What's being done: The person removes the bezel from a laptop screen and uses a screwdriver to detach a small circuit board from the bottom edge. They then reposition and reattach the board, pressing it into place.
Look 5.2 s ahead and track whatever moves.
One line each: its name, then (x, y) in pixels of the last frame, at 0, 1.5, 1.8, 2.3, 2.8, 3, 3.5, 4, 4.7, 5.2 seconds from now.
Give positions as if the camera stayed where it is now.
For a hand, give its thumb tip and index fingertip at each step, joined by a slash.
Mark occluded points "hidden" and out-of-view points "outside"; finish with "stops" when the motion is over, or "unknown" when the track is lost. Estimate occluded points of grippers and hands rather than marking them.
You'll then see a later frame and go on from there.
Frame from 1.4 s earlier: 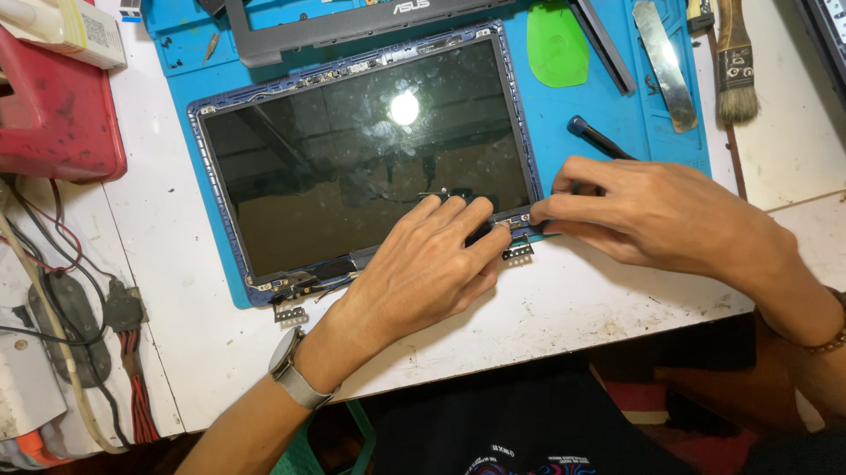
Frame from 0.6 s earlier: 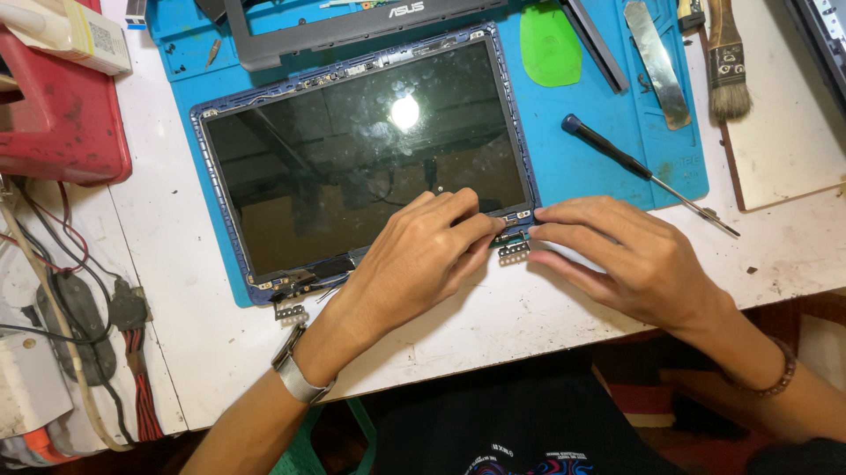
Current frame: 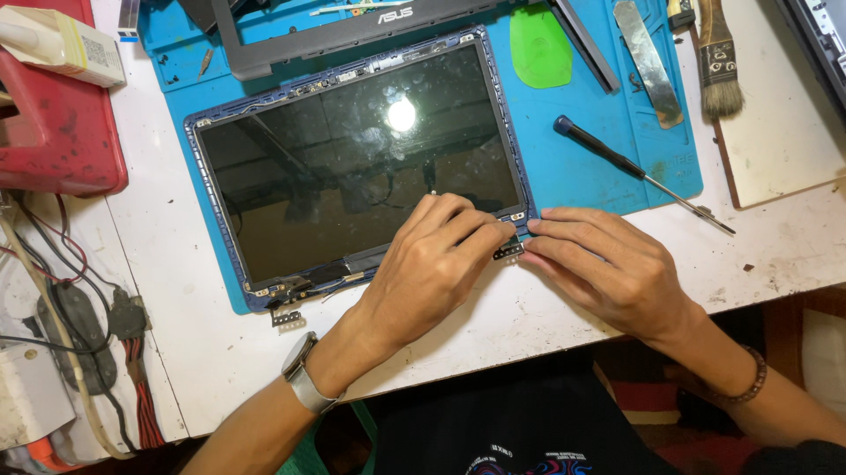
left hand: (501, 238)/(506, 231) (495, 231)/(506, 224) (494, 231)/(504, 230) (499, 234)/(505, 231) (483, 231)/(495, 242) (485, 232)/(496, 241) (484, 232)/(494, 239) (485, 235)/(492, 242) stops
right hand: (520, 256)/(529, 243) (538, 222)/(544, 216) (542, 222)/(547, 216) (536, 231)/(539, 221) (540, 245)/(531, 219) (542, 242)/(531, 216) (538, 243)/(526, 213) (541, 233)/(529, 208) (554, 239)/(544, 213) (550, 238)/(543, 224)

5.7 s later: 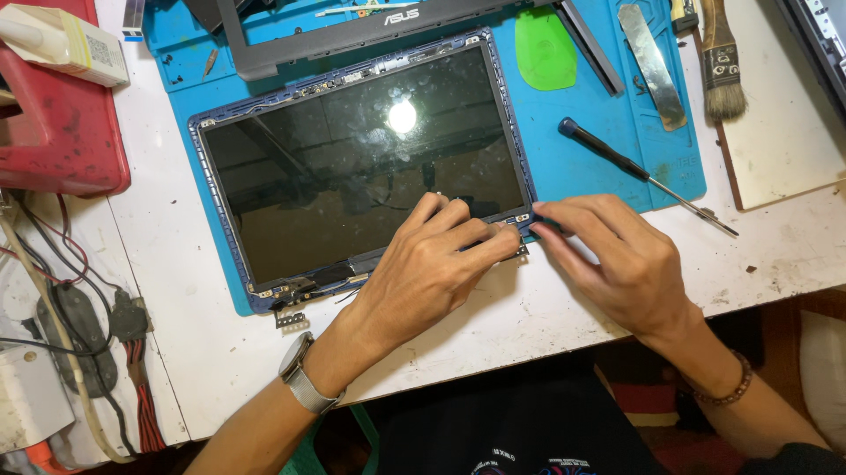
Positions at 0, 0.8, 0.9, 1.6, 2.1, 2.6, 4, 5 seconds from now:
thin black antenna wire: (539, 219) (539, 199) (541, 199) (540, 199) (543, 192) (545, 179) (548, 178) (537, 172)
left hand: (499, 237)/(503, 246) (479, 230)/(499, 245) (476, 230)/(499, 246) (479, 230)/(498, 245) stops
right hand: (539, 226)/(541, 207) (530, 189)/(542, 192) (534, 186)/(546, 192) (529, 180)/(534, 184) (531, 170)/(540, 161) (536, 143)/(548, 152) (525, 139)/(533, 141) (542, 148)/(522, 121)

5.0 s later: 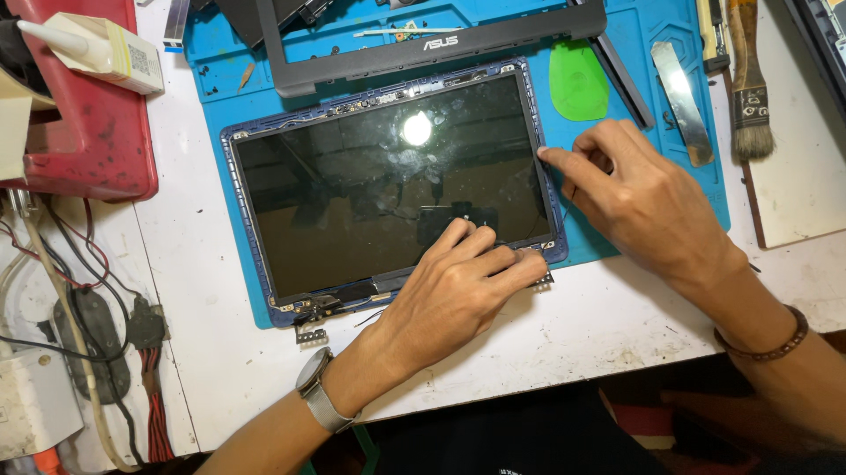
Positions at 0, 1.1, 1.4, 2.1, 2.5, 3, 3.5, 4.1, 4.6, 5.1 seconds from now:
right hand: (569, 175)/(551, 148) (559, 183)/(556, 164) (547, 186)/(548, 163) (553, 180)/(551, 166) (551, 174)/(552, 161) (549, 180)/(550, 170) (548, 179)/(546, 172) (565, 195)/(549, 150) (550, 143)/(554, 119) (546, 143)/(546, 127)

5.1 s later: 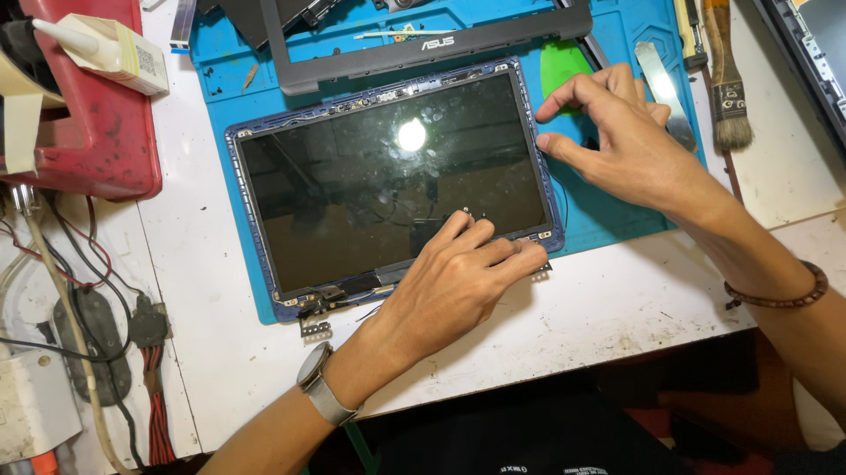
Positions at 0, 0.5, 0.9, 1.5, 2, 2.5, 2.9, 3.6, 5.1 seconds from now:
left hand: (500, 250)/(527, 260) (508, 251)/(529, 262) (507, 249)/(528, 263) (504, 248)/(531, 263) (505, 245)/(529, 258) (526, 242)/(526, 254) (523, 242)/(528, 251) stops
right hand: (542, 138)/(541, 123) (544, 139)/(544, 122) (547, 139)/(539, 116) (532, 150)/(542, 101) (560, 216)/(545, 196) (573, 183)/(550, 165) (581, 188)/(557, 186) (582, 176)/(555, 178) (566, 196)/(561, 188)

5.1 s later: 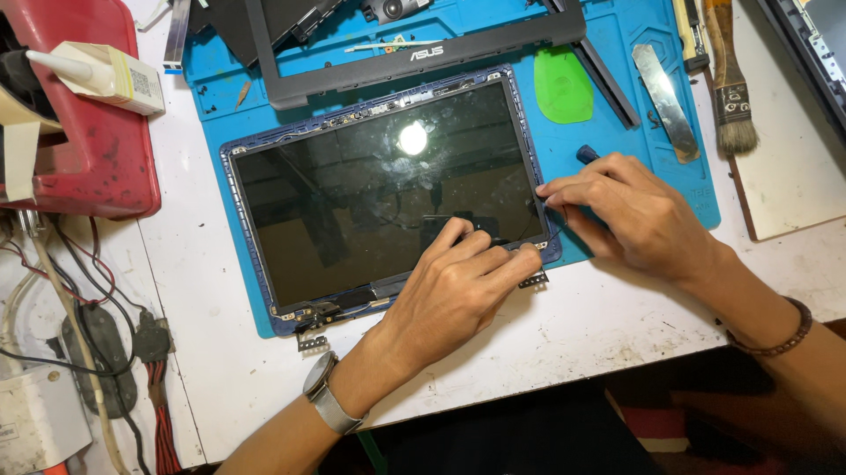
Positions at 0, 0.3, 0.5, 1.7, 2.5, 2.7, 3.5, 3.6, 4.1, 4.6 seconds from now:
thin black antenna wire: (547, 207) (549, 209) (549, 210) (549, 215) (548, 220) (546, 220) (548, 222) (550, 223) (553, 235) (553, 237)
right hand: (561, 208)/(555, 201) (559, 211)/(562, 210) (570, 214)/(559, 211) (572, 224)/(558, 219) (581, 233)/(562, 232) (583, 226)/(565, 230) (579, 238)/(578, 239) (577, 240)/(571, 236) (571, 263)/(563, 250) (564, 269)/(557, 237)

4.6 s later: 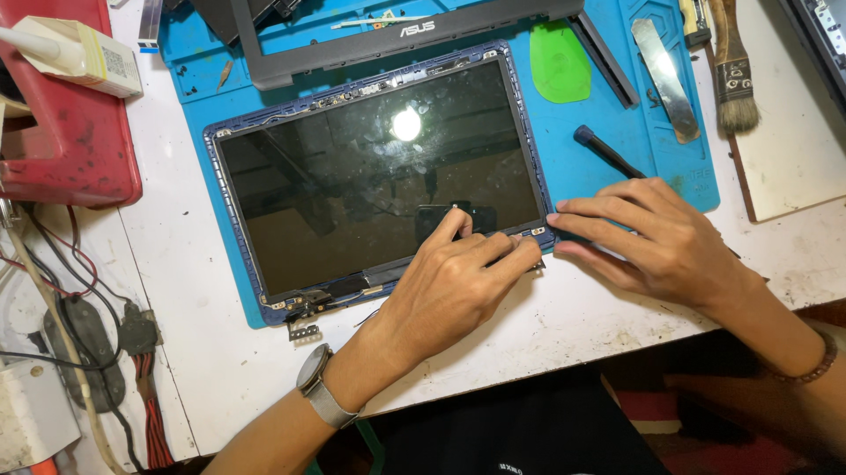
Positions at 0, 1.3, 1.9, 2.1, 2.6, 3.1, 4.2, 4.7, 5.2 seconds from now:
thin black antenna wire: (550, 220) (549, 242) stops
left hand: (512, 245)/(522, 257) (531, 241)/(511, 255) (521, 237)/(513, 253) (524, 240)/(513, 256) (530, 239)/(514, 255) (520, 240)/(510, 259) (515, 235)/(512, 257) (508, 227)/(505, 257) (491, 213)/(503, 227)
right hand: (560, 254)/(553, 221) (570, 257)/(569, 233) (549, 248)/(564, 227) (556, 261)/(566, 232) (550, 246)/(568, 228) (560, 237)/(572, 227) (578, 248)/(562, 234) (586, 250)/(560, 236) (589, 248)/(558, 238)

